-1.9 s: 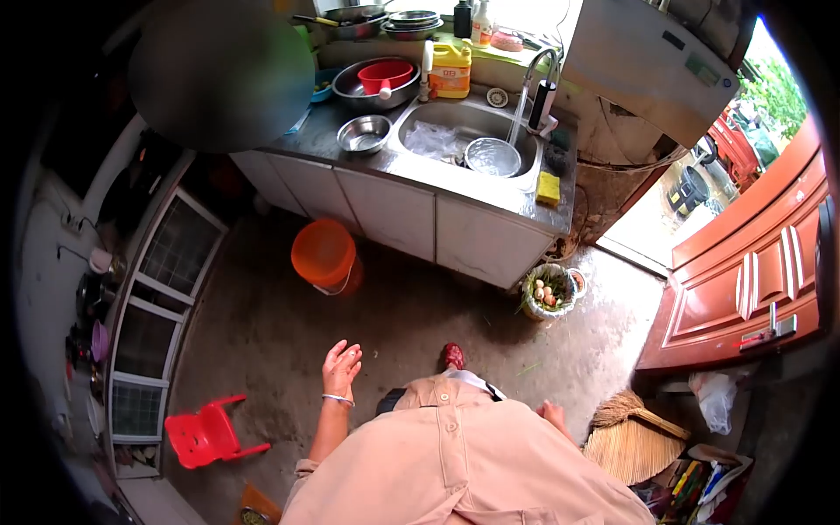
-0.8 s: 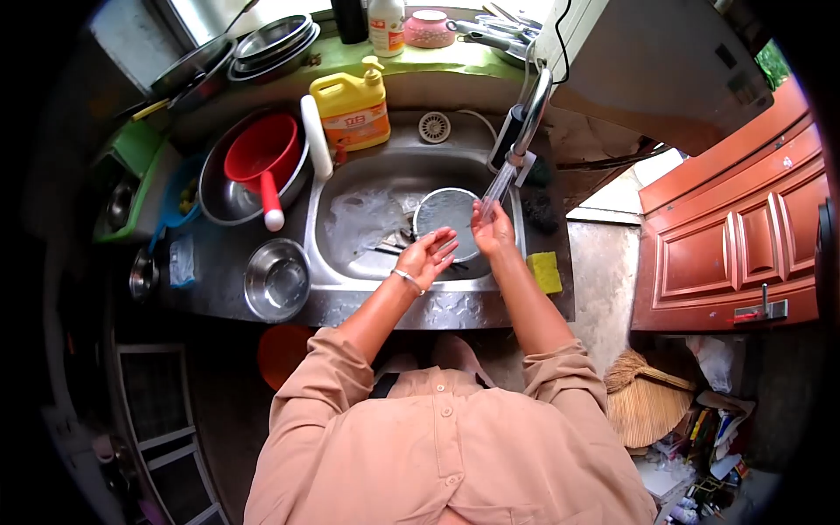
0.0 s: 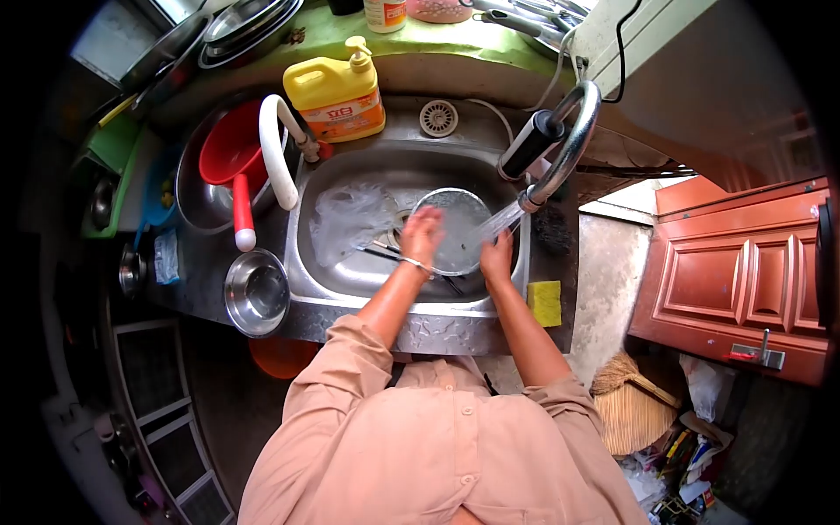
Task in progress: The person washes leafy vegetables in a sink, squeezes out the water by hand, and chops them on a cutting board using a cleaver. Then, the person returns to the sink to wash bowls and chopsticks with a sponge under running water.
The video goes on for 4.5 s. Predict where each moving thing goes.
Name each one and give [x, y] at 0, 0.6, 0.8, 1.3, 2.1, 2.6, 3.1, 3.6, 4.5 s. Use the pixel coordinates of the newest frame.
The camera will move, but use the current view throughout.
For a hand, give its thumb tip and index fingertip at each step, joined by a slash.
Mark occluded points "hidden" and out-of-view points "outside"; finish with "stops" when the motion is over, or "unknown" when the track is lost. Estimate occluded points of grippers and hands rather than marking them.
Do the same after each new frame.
large steel bowl: [453, 232] [442, 224] [441, 215] [453, 225] [444, 219] [445, 232] [439, 229] [431, 205] [448, 217]
yellow sponge: [545, 303] [545, 303] [545, 303] [540, 294] [443, 247] [455, 197] [444, 207] [420, 251] [441, 255]
left hand: [436, 218]/[431, 207] [431, 253]/[432, 252] [422, 248]/[427, 246] [437, 250]/[442, 245] [428, 256]/[435, 250] [428, 264]/[438, 259] [425, 263]/[432, 262] [402, 222]/[425, 232] [427, 261]/[438, 247]
right hand: [489, 239]/[501, 219] [452, 255]/[448, 256] [456, 244]/[456, 248] [531, 304]/[548, 278] [455, 252]/[456, 241] [465, 207]/[463, 198] [449, 208]/[448, 200] [426, 267]/[428, 252] [446, 261]/[442, 250]

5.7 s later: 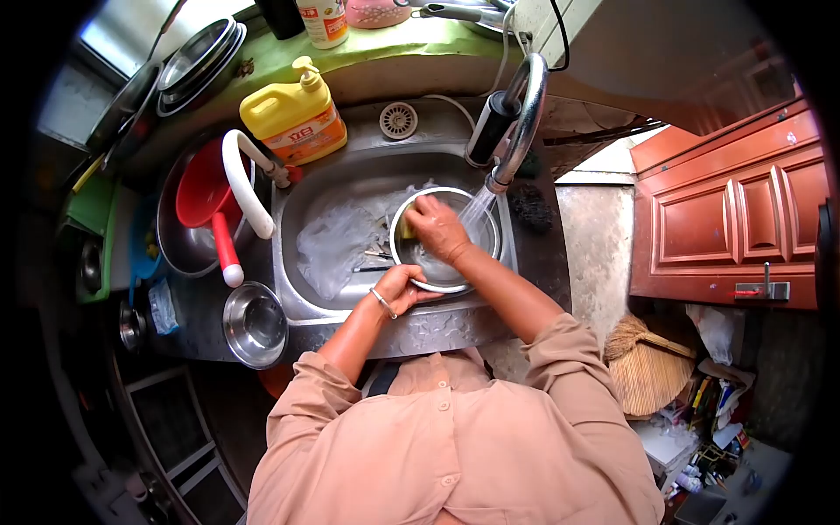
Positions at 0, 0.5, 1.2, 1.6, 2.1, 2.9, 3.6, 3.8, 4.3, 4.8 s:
large steel bowl: [444, 240] [424, 202] [438, 237] [408, 212] [428, 224] [445, 218] [542, 273] [531, 277] [526, 274] [534, 273]
yellow sponge: [409, 223] [432, 264] [462, 182] [447, 233] hidden hidden [549, 335] [548, 338] [546, 339] [578, 338]
bunch of black chopsticks: [375, 265] [375, 265] [375, 265] [375, 265] [375, 265] [375, 265] [420, 271] [422, 219] [418, 194] [419, 195]
left hand: [422, 275]/[429, 272] [411, 233]/[417, 234] [437, 257]/[449, 260] [422, 226]/[438, 229] [452, 240]/[464, 245] [469, 241]/[470, 235] [401, 266]/[408, 255] [415, 241]/[418, 236] [433, 194]/[440, 191] [438, 198]/[447, 202]
right hand: [417, 223]/[414, 218] [442, 279]/[436, 269] [474, 187]/[461, 185] [446, 258]/[455, 223] [470, 198]/[450, 192] [480, 254]/[492, 227] [550, 314]/[544, 312] [545, 305]/[538, 313] [557, 305]/[546, 312] [600, 321]/[588, 317]

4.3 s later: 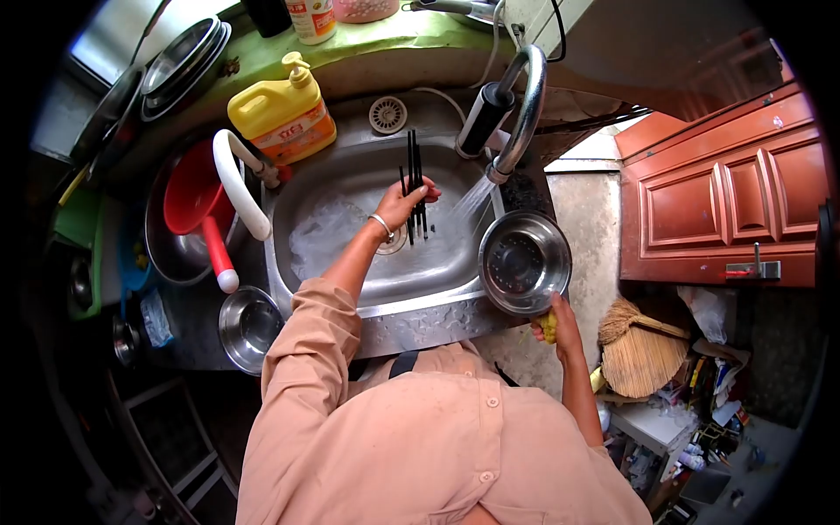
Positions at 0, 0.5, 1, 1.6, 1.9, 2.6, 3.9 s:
yellow sponge: [546, 325] [578, 323] [466, 238] [472, 215] [439, 219] [440, 217] [448, 177]
bunch of black chopsticks: [413, 188] [414, 188] [424, 193] [439, 205] [463, 207] [462, 204] [456, 238]
left hand: [427, 187]/[433, 184] [431, 191]/[440, 195] [432, 175]/[446, 171] [434, 208]/[442, 223] [443, 232]/[449, 247] [435, 251]/[426, 235] [435, 261]/[437, 283]
right hand: [556, 292]/[544, 299] [598, 306]/[586, 302] [453, 229]/[461, 217] [500, 203]/[481, 201] [453, 216]/[444, 218] [435, 225]/[442, 210] [455, 169]/[439, 175]

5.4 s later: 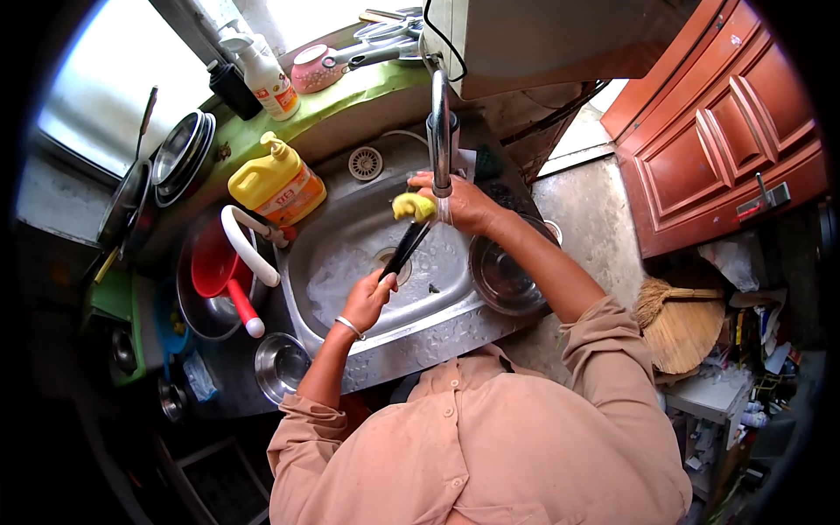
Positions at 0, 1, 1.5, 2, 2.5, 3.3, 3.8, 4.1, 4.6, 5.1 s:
yellow sponge: [413, 206] [447, 179] [417, 214] [462, 195] [433, 239] [413, 242] [438, 261] [428, 264] [421, 296] [473, 188]
bunch of black chopsticks: [403, 252] [409, 260] [406, 258] [418, 246] [422, 246] [398, 202] [391, 203] [381, 211] [360, 254] [340, 301]
left hand: [393, 274]/[393, 292] [409, 287]/[420, 302] [407, 282]/[421, 274] [402, 274]/[404, 253] [399, 252]/[399, 222] [405, 229]/[408, 218] [398, 212]/[414, 221] [375, 220]/[398, 238] [380, 273]/[383, 299] [356, 322]/[366, 341]
right hand: [425, 203]/[417, 189] [443, 177]/[437, 177] [428, 216]/[409, 203] [457, 197]/[449, 185] [442, 240]/[431, 223] [414, 236]/[409, 235] [423, 249]/[424, 248] [420, 238]/[427, 266] [412, 255]/[422, 282] [474, 170]/[470, 173]

